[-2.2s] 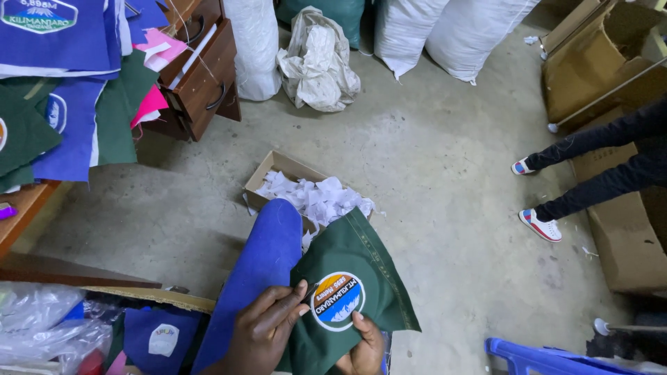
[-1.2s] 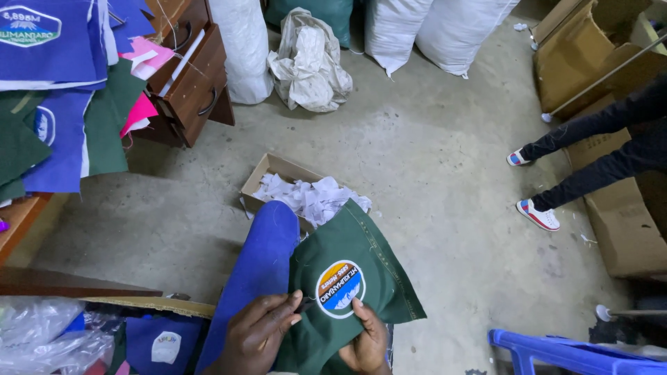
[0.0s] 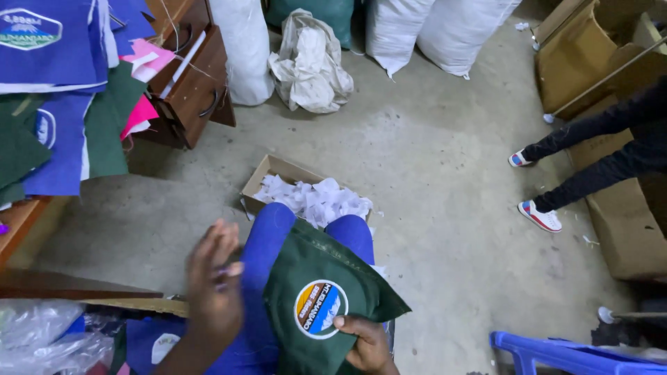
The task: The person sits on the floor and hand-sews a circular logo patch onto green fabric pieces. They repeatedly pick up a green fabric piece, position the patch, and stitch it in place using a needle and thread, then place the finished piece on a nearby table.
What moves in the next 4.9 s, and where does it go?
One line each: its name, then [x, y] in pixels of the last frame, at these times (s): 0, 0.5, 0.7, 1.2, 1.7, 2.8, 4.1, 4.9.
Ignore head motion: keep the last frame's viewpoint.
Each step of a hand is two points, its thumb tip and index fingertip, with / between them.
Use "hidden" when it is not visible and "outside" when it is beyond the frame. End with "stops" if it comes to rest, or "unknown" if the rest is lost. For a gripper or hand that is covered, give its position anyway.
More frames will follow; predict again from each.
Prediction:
green fabric piece with round logo and printed selvedge: [323, 302] [322, 305] [321, 310] [316, 317] [316, 318] [321, 320] [316, 324] [323, 318]
purple thread snips: [221, 274] [276, 310] [282, 316] [292, 322] [287, 321] [269, 319] [260, 318] [212, 297]
left hand: [245, 268]/[246, 239] [290, 326]/[302, 297] [289, 331]/[303, 303] [284, 329]/[304, 308] [283, 329]/[305, 312] [282, 331]/[295, 302] [276, 326]/[288, 306] [229, 297]/[233, 273]
right hand: [336, 315]/[331, 290] [335, 312]/[322, 297] [339, 312]/[320, 298] [336, 316]/[314, 304] [338, 317]/[316, 304] [341, 320]/[323, 308] [336, 324]/[316, 307] [351, 309]/[344, 300]

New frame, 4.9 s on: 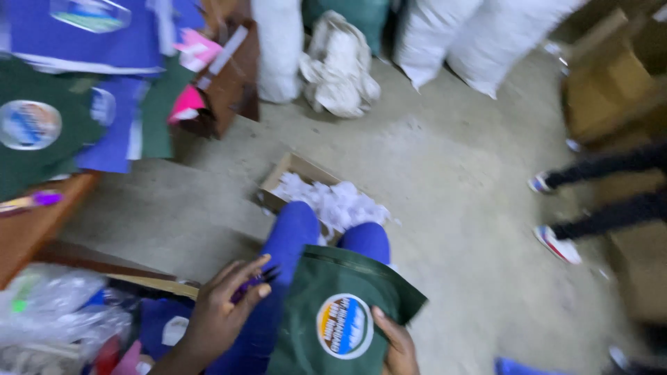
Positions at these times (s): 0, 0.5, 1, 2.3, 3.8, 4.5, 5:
green fabric piece with round logo and printed selvedge: [344, 318] [352, 302] [360, 287] [355, 300] stops
purple thread snips: [253, 283] outside outside stops
lighter with purple cap: [29, 202] [29, 202] [68, 200] [330, 307] [333, 301] [325, 293] [324, 292]
left hand: [263, 286]/[268, 263] [7, 233]/[3, 218] [69, 214]/[77, 193] [332, 289]/[331, 316] [337, 283]/[333, 309] [328, 274]/[318, 302] [325, 274]/[316, 301]

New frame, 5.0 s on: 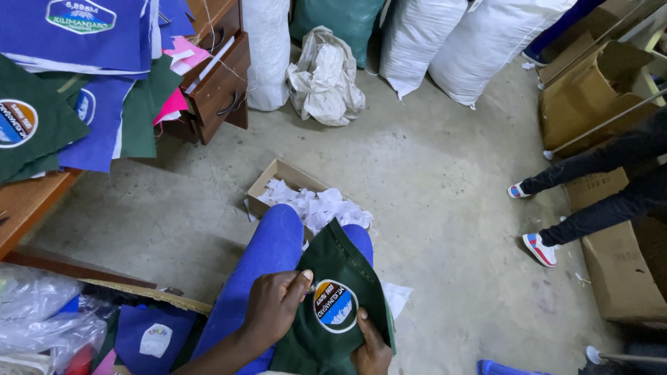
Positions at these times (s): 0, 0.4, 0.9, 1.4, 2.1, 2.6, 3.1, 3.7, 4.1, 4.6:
green fabric piece with round logo and printed selvedge: [337, 303] [341, 299] [344, 300] [327, 321] [323, 297] [323, 297] [323, 297] [323, 297] hidden hidden
green fabric piece with round logo and white backing: [23, 123] [23, 123] [23, 123] [23, 123] [23, 123] [23, 123] [22, 121] [199, 197] [303, 299] [313, 309]
purple thread snips: outside outside outside outside outside outside outside [191, 276] [319, 344] [314, 304]
lighter with purple cap: [307, 292] [317, 303] [321, 308] [325, 313] [54, 202] outside outside outside hidden hidden
left hand: [308, 273]/[299, 301] [317, 290]/[309, 314] [322, 299]/[315, 321] [331, 325]/[337, 328] [51, 229]/[36, 189] [2, 240]/outside [22, 161]/outside [188, 272]/[202, 265] [333, 357]/[339, 339] [313, 316]/[313, 287]
right hand: [349, 327]/[356, 312] [369, 318]/[374, 302] [387, 309]/[382, 298] [345, 307]/[352, 294] unknown

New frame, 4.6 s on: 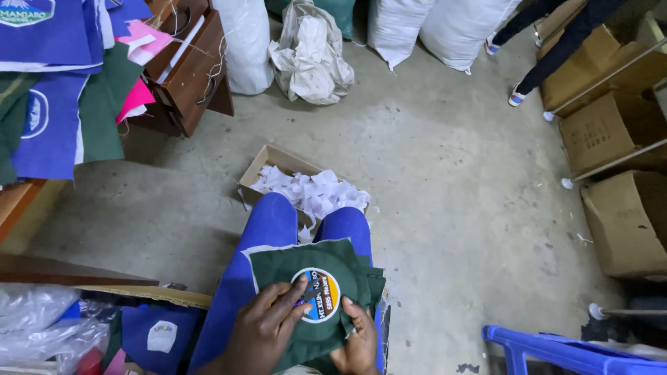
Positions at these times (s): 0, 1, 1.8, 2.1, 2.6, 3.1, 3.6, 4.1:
left hand: [307, 308]/[305, 279] [302, 304]/[308, 278] [299, 299]/[301, 276] [307, 309]/[308, 283] [311, 320]/[318, 291] [299, 314]/[319, 294] [304, 314]/[316, 290] [297, 317]/[305, 291]
right hand: [346, 299]/[338, 289] [341, 302]/[318, 285] [346, 299]/[320, 286] [348, 296]/[328, 282] [347, 293]/[334, 285] [346, 293]/[332, 288] [316, 334]/[344, 295] [354, 289]/[337, 275]

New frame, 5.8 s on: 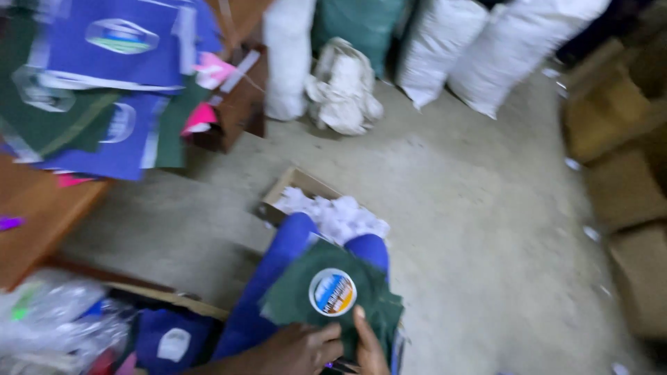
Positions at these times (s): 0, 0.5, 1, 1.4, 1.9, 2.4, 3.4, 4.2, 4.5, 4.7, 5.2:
green fabric piece with round logo: [330, 293] [349, 310] [348, 313] [349, 315] [348, 315] [349, 315] [346, 318] [341, 318] stops
purple thread snips: [333, 365] [329, 324] [337, 331] [339, 332] [338, 332] [338, 328] [335, 327] [339, 320] [341, 319] [335, 316] [333, 313]
left hand: [313, 355]/[326, 349] [332, 331]/[344, 301] [336, 340]/[346, 316] [336, 341]/[347, 319] [335, 340]/[347, 319] [333, 335]/[346, 316] [332, 334]/[346, 318] [333, 326]/[345, 303] [336, 326]/[345, 302] [330, 324]/[346, 304] [331, 318]/[338, 299]
right hand: [338, 309]/[327, 315] [375, 317]/[371, 310] [370, 315]/[355, 306] [374, 316]/[354, 306] [374, 317]/[355, 306] [370, 318]/[360, 303] [366, 320]/[351, 309] [366, 325]/[363, 308] [366, 322]/[361, 304] [362, 323]/[355, 305] [361, 323]/[358, 300]

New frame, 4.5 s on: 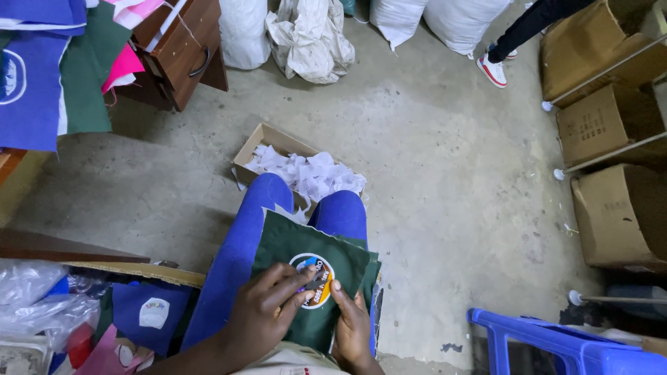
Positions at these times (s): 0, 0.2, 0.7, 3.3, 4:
green fabric piece with round logo: [310, 281] [306, 283] [307, 284] [323, 273] [323, 273]
blue fabric piece with hexagonal Kilimanjaro logo: [31, 6] [31, 6] [31, 6] outside outside
left hand: [305, 291]/[313, 266] [299, 289]/[314, 269] [299, 284]/[306, 264] outside outside
right hand: [338, 283]/[333, 264] [334, 284]/[327, 267] [332, 285]/[330, 261] [353, 250]/[359, 246] [348, 276]/[348, 273]

